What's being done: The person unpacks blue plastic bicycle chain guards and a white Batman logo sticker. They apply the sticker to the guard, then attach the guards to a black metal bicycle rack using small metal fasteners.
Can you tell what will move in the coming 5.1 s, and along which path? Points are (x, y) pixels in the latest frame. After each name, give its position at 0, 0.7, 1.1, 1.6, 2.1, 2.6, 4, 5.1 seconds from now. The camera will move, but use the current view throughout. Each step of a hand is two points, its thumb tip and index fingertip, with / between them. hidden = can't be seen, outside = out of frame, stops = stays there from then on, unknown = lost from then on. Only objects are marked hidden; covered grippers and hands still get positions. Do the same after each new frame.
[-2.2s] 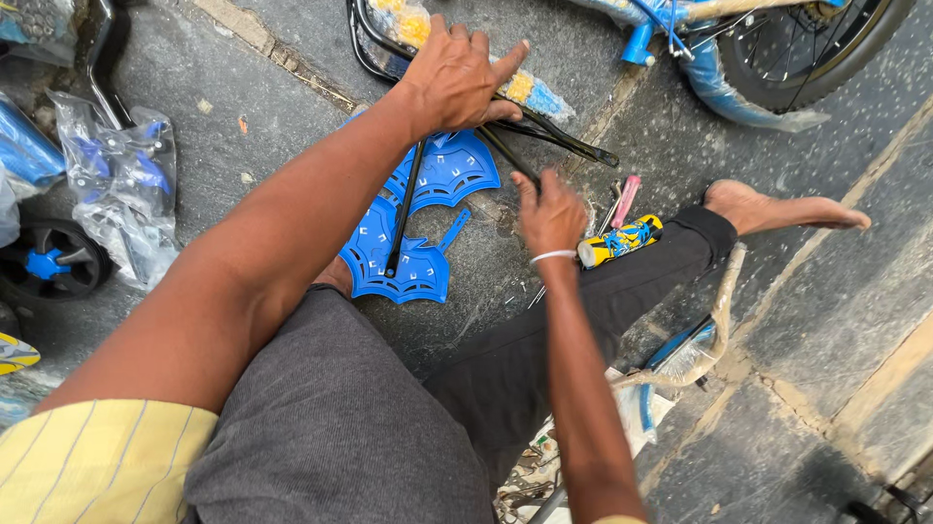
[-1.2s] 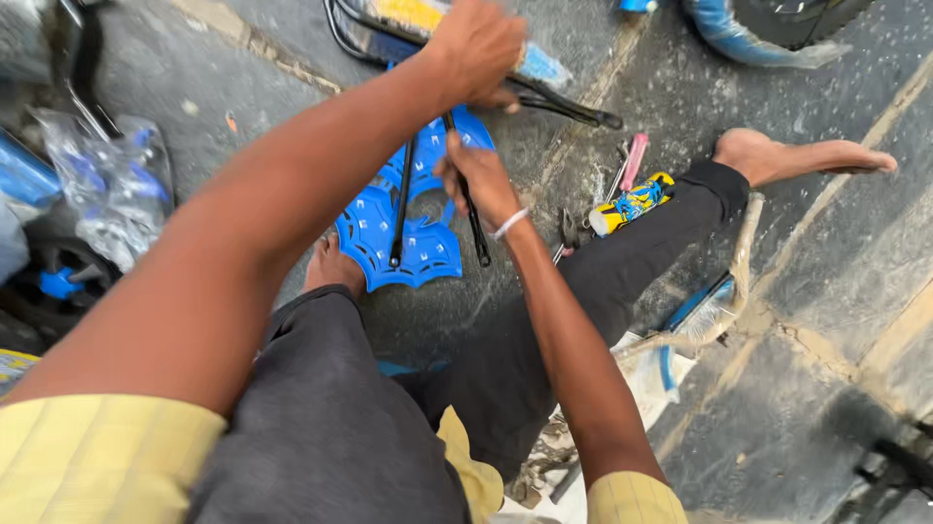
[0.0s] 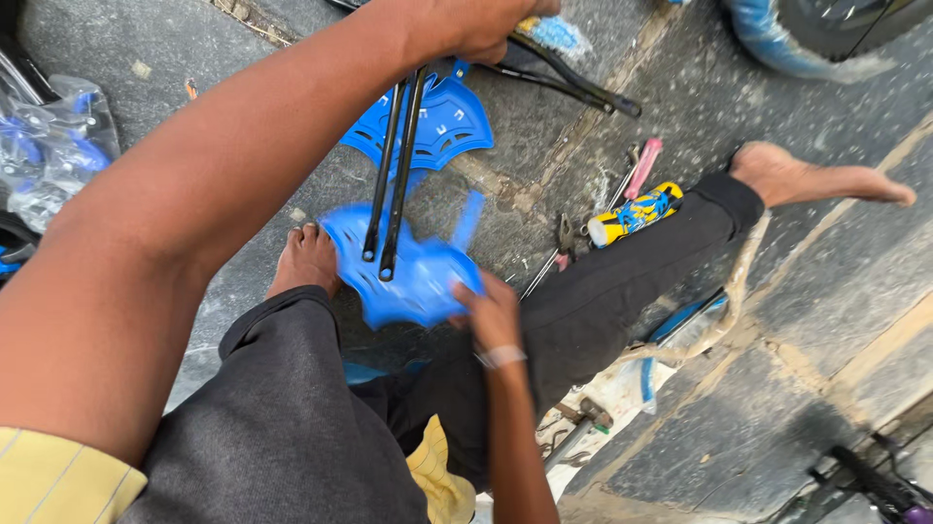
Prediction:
blue bat-shaped guard with white Batman logo: (404, 274) (642, 348) outside outside (571, 459) (537, 267) outside outside
black metal bicycle rack with wrapped seat: hidden (400, 17) (400, 17) (400, 17) (400, 17) (400, 17) outside outside
right hand: (460, 283)/(460, 274) (747, 345)/(754, 342) outside outside (755, 431)/(738, 392) (539, 301)/(572, 251) outside outside

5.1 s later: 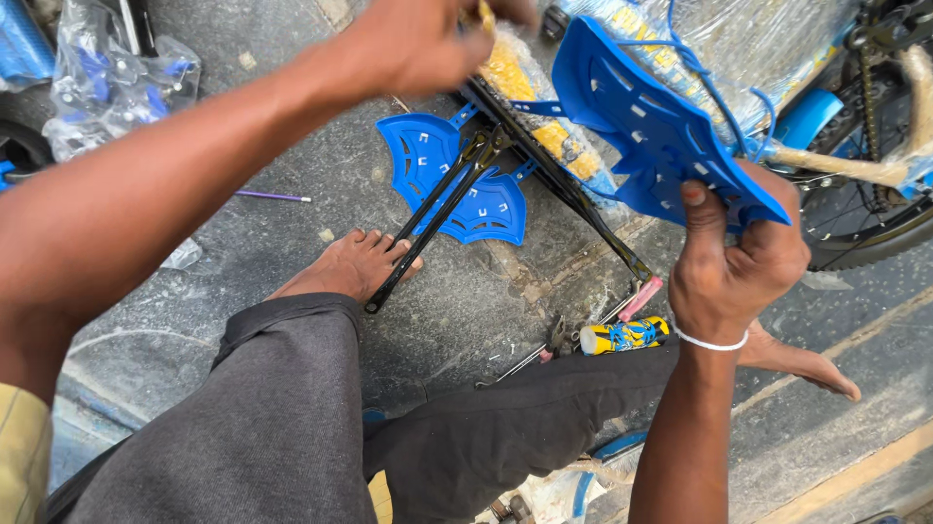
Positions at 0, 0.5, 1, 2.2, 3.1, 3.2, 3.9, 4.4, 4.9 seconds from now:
blue bat-shaped guard with white Batman logo: (659, 131) (600, 100) (585, 105) (603, 102) (659, 96) (652, 93) (647, 61) (604, 123) (626, 78)
black metal bicycle rack with wrapped seat: (522, 124) (518, 128) (521, 127) (526, 131) (499, 116) (492, 127) (499, 103) (495, 127) (506, 112)
left hand: (474, 61)/(511, 42) (499, 89)/(516, 69) (502, 74)/(518, 55) (488, 89)/(509, 67) (478, 98)/(491, 83) (482, 100)/(488, 86) (495, 82)/(483, 50) (447, 99)/(441, 93) (471, 108)/(474, 104)
right hand: (691, 172)/(719, 170) (654, 154)/(665, 147) (634, 157)/(651, 150) (646, 157)/(653, 152) (521, 137)/(522, 81) (513, 122)/(519, 83) (520, 103)/(534, 95) (506, 135)/(519, 117) (499, 86)/(509, 90)

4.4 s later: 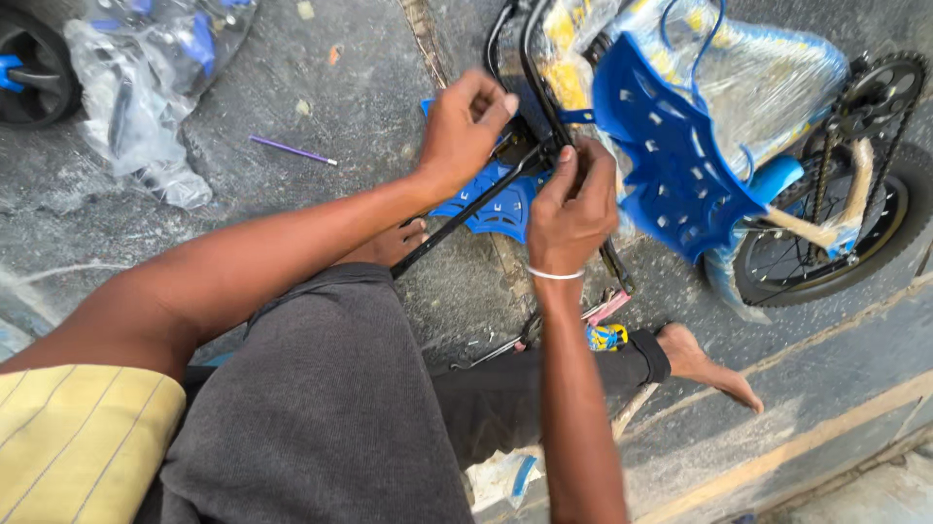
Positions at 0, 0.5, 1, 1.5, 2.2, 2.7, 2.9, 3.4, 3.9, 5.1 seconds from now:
blue bat-shaped guard with white Batman logo: (671, 150) (685, 112) (667, 115) (667, 95) (652, 98) (666, 121) (653, 117) (653, 116) (637, 121) (536, 168)
black metal bicycle rack with wrapped seat: (554, 131) (559, 117) (555, 120) (554, 128) (556, 121) (558, 124) (558, 127) (557, 128) (553, 121) (584, 123)
left hand: (517, 96)/(511, 88) (528, 107)/(532, 104) (531, 108)/(534, 108) (529, 104)/(526, 104) (519, 104)/(517, 102) (526, 100)/(528, 93) (528, 91)/(531, 84) (523, 97)/(525, 89) (516, 91)/(517, 84) (512, 54)/(524, 84)
right hand: (574, 142)/(591, 128) (569, 94)/(574, 99) (561, 94)/(569, 97) (591, 200)/(607, 197) (691, 189)/(760, 209) (671, 174)/(726, 164) (588, 200)/(603, 191) (566, 165)/(565, 163) (552, 157)/(552, 157) (518, 221)/(536, 180)

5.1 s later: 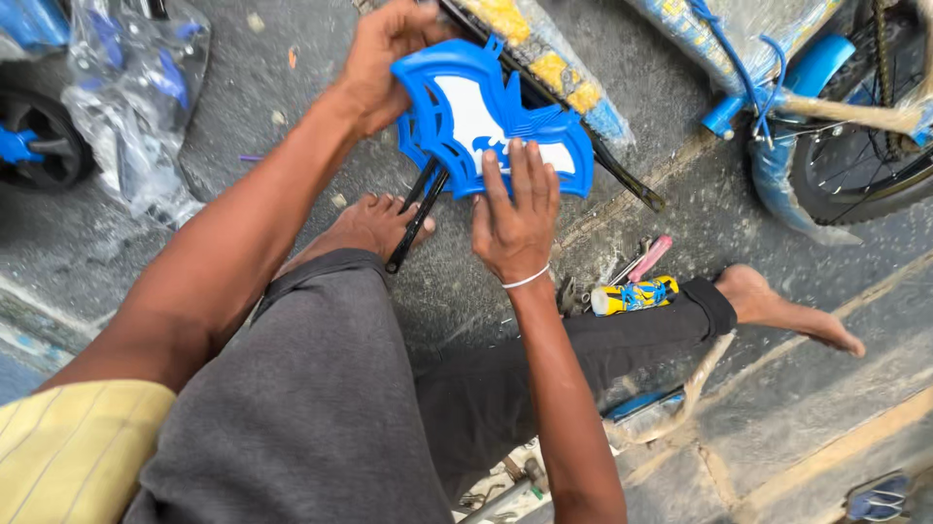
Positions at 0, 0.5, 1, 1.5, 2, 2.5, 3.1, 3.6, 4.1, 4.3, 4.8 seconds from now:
blue bat-shaped guard with white Batman logo: (493, 134) (504, 143) (503, 150) (503, 149) (500, 135) (500, 150) (493, 142) (498, 143) (501, 161) (505, 163) (500, 169)
black metal bicycle rack with wrapped seat: (532, 70) (559, 95) (552, 104) (524, 66) (497, 30) (496, 25) (509, 48) (516, 49) (553, 103) (561, 116) (543, 104)
left hand: (431, 17)/(456, 47) (492, 74)/(493, 76) (480, 74)/(481, 59) (483, 50)/(481, 46) (463, 48)/(470, 40) (473, 53)/(476, 45) (467, 62)/(476, 55) (471, 58)/(482, 50) (487, 74)/(483, 63) (486, 81)/(478, 69) (482, 80)/(479, 70)
right hand: (492, 194)/(494, 147) (597, 279)/(622, 270) (523, 307)/(529, 302) (552, 128)/(562, 109) (490, 48)/(494, 37) (480, 58)/(491, 45) (424, 118)/(481, 54) (429, 111)/(482, 61) (447, 237)/(465, 217) (505, 315)/(513, 316) (516, 300)/(518, 301)

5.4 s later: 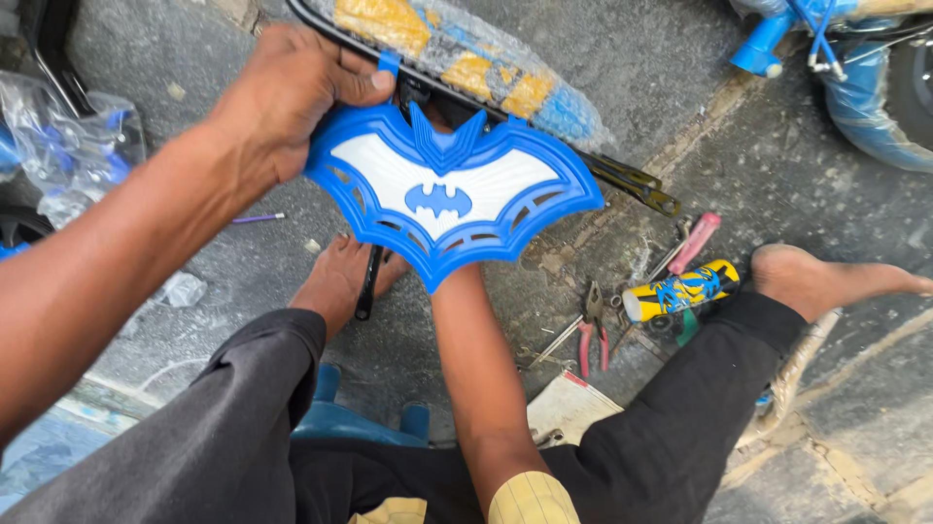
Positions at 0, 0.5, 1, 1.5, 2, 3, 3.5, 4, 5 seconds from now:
blue bat-shaped guard with white Batman logo: (443, 194) (450, 178) (453, 183) (445, 180) (454, 179) (458, 180) stops
black metal bicycle rack with wrapped seat: (445, 84) (458, 70) (464, 69) (456, 75) (467, 74) (471, 76) (470, 78) (470, 79) (477, 84)
left hand: (392, 83)/(394, 70) (393, 74)/(403, 46) (396, 74)/(407, 46) (396, 75)/(405, 46) (402, 76)/(409, 48) (411, 80)/(416, 47) (410, 81)/(416, 43) (410, 82)/(415, 46) (414, 85)/(418, 54)
right hand: (411, 119)/(403, 104) (402, 108)/(393, 94) (400, 107)/(391, 97) (408, 149)/(397, 139) (414, 121)/(402, 112) (416, 97)/(402, 90) stops

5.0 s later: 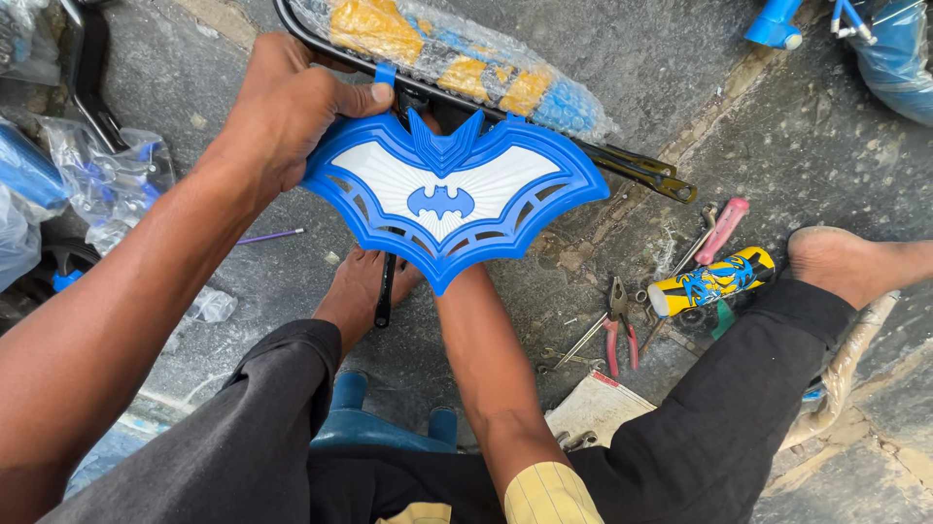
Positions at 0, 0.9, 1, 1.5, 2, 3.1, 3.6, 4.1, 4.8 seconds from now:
blue bat-shaped guard with white Batman logo: (445, 194) (433, 195) (436, 186) (435, 185) hidden (428, 174) (432, 173) (427, 168) (419, 174)
left hand: (383, 96)/(387, 64) (372, 98)/(376, 65) (373, 96)/(378, 64) (376, 94)/(361, 66) unknown
right hand: (402, 101)/(388, 102) (403, 95)/(387, 98) (404, 96)/(387, 98) (431, 149)/(415, 154) (596, 297)/(606, 293) (583, 150)/(587, 148) (575, 137)/(580, 125) (548, 128)/(554, 114) (567, 130)/(539, 119)

